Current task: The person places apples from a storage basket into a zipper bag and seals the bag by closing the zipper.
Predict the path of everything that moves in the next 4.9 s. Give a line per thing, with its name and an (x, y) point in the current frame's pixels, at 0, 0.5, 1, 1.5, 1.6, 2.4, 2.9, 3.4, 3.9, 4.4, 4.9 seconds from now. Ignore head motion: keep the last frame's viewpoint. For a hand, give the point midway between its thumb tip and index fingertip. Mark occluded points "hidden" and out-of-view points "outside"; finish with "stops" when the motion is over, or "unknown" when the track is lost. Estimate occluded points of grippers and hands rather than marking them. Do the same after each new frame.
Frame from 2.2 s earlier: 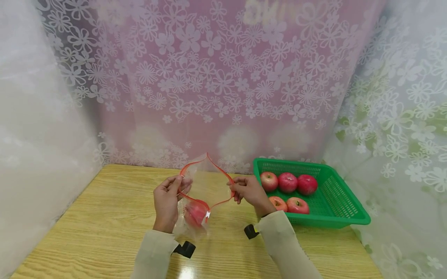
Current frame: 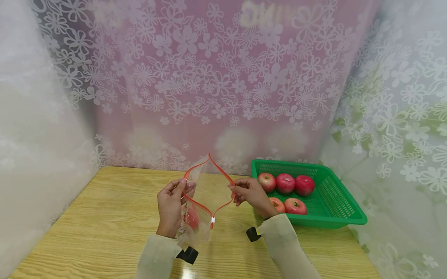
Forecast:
right hand: (233, 187) (232, 186) (234, 186) (244, 182) (249, 181) (273, 176) (285, 178) (295, 179) (297, 181) (298, 187) (295, 198)

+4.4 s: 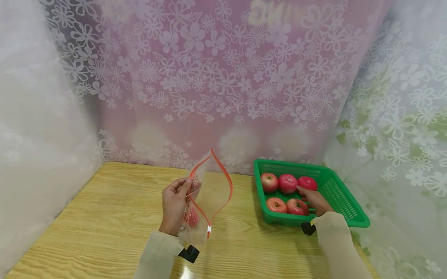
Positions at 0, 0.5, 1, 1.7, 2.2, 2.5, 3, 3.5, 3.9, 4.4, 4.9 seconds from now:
right hand: (302, 188) (297, 199) (296, 201) (296, 204) (297, 200) (297, 201) (298, 201) (298, 202) (299, 202) (301, 197) (304, 194)

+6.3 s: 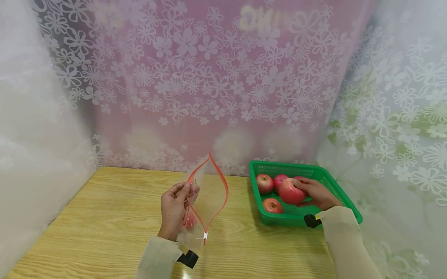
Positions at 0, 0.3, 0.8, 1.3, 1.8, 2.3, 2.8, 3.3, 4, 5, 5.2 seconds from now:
red apple: (292, 191) (289, 189) (281, 184) (269, 179) (253, 179) (236, 182) (222, 186) (217, 191) (214, 196) (199, 224) (198, 224)
right hand: (295, 180) (293, 178) (285, 173) (272, 166) (255, 166) (236, 170) (221, 174) (214, 179) (211, 185) (222, 180) (230, 176)

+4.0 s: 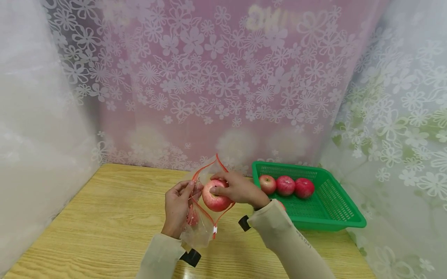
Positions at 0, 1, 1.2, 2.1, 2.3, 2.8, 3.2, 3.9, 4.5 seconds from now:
clear zipper bag with red seal: (202, 208) (208, 209) stops
red apple: (217, 195) (202, 223) stops
right hand: (215, 185) (226, 180) (234, 176) (254, 172) (257, 173) (264, 175) (268, 176) (274, 181) (277, 185)

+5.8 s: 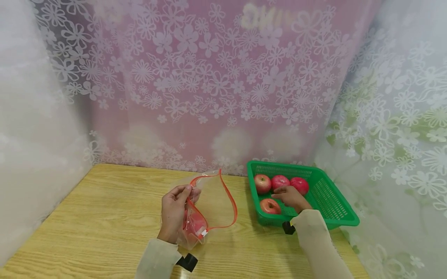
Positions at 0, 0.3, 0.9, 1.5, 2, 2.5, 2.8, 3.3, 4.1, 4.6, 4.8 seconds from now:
right hand: (276, 194) (276, 196) (276, 198) (272, 202) stops

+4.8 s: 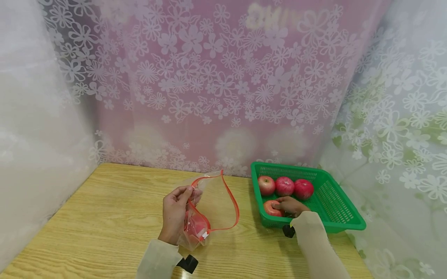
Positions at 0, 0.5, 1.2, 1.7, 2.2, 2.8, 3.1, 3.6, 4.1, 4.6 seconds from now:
orange-red apple: (274, 208) (274, 208) (274, 207) (274, 204) (274, 202) (277, 199) (278, 198) (278, 195) (274, 192) (268, 191)
right hand: (276, 205) (277, 205) (277, 201) (278, 197) (279, 194) (283, 190) (285, 189) (284, 186) (279, 182) (273, 181)

